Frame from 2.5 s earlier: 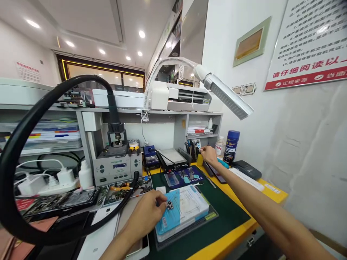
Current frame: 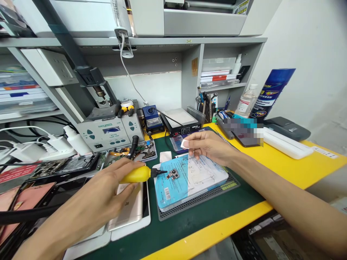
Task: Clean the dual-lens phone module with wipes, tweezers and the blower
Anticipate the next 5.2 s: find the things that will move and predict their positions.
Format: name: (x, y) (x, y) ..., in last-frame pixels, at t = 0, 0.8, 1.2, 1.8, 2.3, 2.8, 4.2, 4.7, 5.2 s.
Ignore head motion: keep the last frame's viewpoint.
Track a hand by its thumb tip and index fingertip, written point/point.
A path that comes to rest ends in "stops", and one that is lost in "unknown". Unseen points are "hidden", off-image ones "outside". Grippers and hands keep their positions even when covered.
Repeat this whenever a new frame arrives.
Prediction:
yellow squeeze blower with black nozzle: (139, 174) (139, 174) (139, 174) (140, 173) (140, 173) (140, 174) hidden (217, 120) (217, 120)
small white wipe: (185, 144) (185, 143) (185, 144) (185, 143) (185, 143) (185, 144) (257, 102) (253, 101) (197, 134)
left hand: (141, 181)/(149, 166) (139, 181)/(148, 165) (139, 181)/(148, 164) (137, 181)/(149, 164) (137, 181)/(149, 163) (138, 182)/(150, 163) (228, 114)/(222, 110) (230, 118)/(223, 114) (180, 179)/(174, 175)
right hand: (183, 145)/(184, 145) (182, 145)/(184, 145) (183, 144)/(184, 145) (182, 144)/(184, 145) (182, 144)/(183, 145) (182, 144)/(183, 145) (258, 96)/(254, 95) (250, 97)/(247, 96) (198, 131)/(196, 133)

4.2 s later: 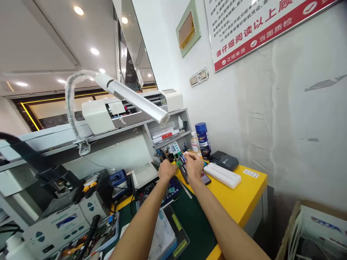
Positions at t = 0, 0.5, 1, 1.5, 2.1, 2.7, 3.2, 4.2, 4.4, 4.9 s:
dual-lens phone camera module: (126, 256) (126, 256) (125, 258) (127, 257) (129, 257) (129, 258) (128, 256) outside stops
small white wipe: (186, 154) (183, 154) (141, 200) (127, 239) (127, 244) (127, 247) (129, 236) (128, 247) stops
left hand: (177, 164)/(173, 161) (172, 171)/(169, 167) outside/(122, 257) outside/(122, 256) outside/(124, 255) outside/(123, 256) outside/(123, 253) outside outside outside
right hand: (183, 151)/(183, 149) (179, 152)/(180, 150) (140, 197)/(142, 198) (122, 243)/(127, 243) (126, 245)/(128, 250) (129, 246)/(127, 250) (127, 238)/(128, 239) (128, 250)/(124, 254) (129, 252)/(124, 257) (129, 253)/(124, 257)

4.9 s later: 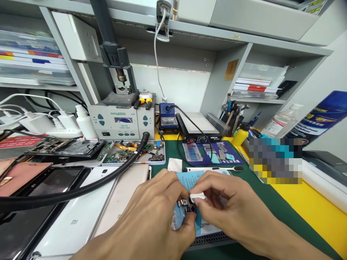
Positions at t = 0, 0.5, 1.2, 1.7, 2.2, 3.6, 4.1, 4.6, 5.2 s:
dual-lens phone camera module: (187, 204) (187, 205) (190, 203) (190, 203) (190, 203) (185, 190) (187, 189) (190, 191) (191, 189)
small white wipe: (197, 196) (197, 199) (203, 190) (199, 195) (202, 192) (211, 174) (212, 187) (210, 189) (204, 186)
left hand: (183, 210)/(188, 206) (182, 209)/(189, 205) (183, 207)/(191, 201) (182, 208)/(190, 202) (181, 209)/(191, 200) (179, 192)/(182, 189) (181, 192)/(189, 191) (186, 193)/(194, 192) (190, 194)/(190, 195)
right hand: (195, 199)/(190, 200) (199, 201)/(192, 202) (198, 187)/(198, 192) (197, 197)/(194, 201) (198, 192)/(199, 196) (208, 171)/(203, 174) (208, 183)/(203, 185) (207, 194)/(204, 189) (199, 189)/(198, 187)

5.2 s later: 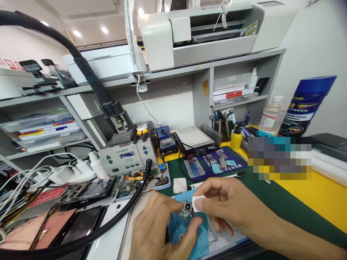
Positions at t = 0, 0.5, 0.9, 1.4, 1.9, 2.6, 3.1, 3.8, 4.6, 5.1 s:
small white wipe: (198, 203) (200, 204) (199, 202) (199, 202) (197, 207) (196, 207) (195, 208) (203, 194) (200, 203) (196, 206)
left hand: (189, 213)/(186, 215) (187, 217)/(194, 201) (194, 219)/(193, 205) (191, 216)/(190, 207) (190, 217)/(192, 206) (190, 217)/(193, 207) (193, 217)/(194, 210) (196, 211)/(191, 200) (194, 213)/(193, 203) (192, 215)/(195, 205)
right hand: (193, 207)/(195, 205) (194, 202)/(198, 207) (197, 202)/(195, 205) (196, 202)/(195, 204) (198, 209)/(193, 209) (198, 208)/(192, 213) (197, 208)/(193, 214) (198, 193)/(200, 197) (197, 202)/(199, 206) (199, 210)/(197, 213)

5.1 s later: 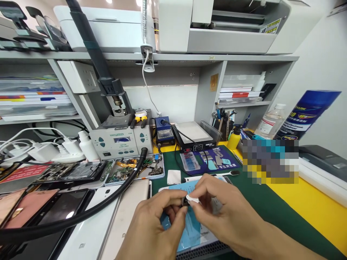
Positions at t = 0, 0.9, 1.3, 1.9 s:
small white wipe: (192, 199) (201, 188) (197, 192) (201, 186)
left hand: (188, 207)/(191, 198) (192, 201)/(187, 192) stops
right hand: (195, 202)/(193, 206) (195, 188)/(201, 188) (192, 194)/(195, 193) (198, 182)/(198, 188)

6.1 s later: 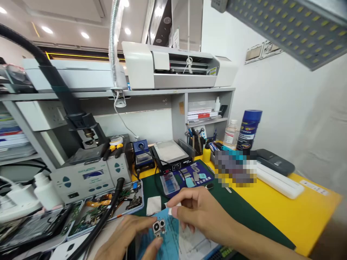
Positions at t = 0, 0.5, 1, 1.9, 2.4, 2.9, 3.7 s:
small white wipe: (173, 211) (173, 212) (172, 215) (169, 256) outside outside (149, 218)
right hand: (170, 211)/(167, 211) (172, 213)/(169, 211) (173, 213)/(166, 209) outside/(176, 252) outside (187, 230)/(177, 212) (217, 181)/(209, 175)

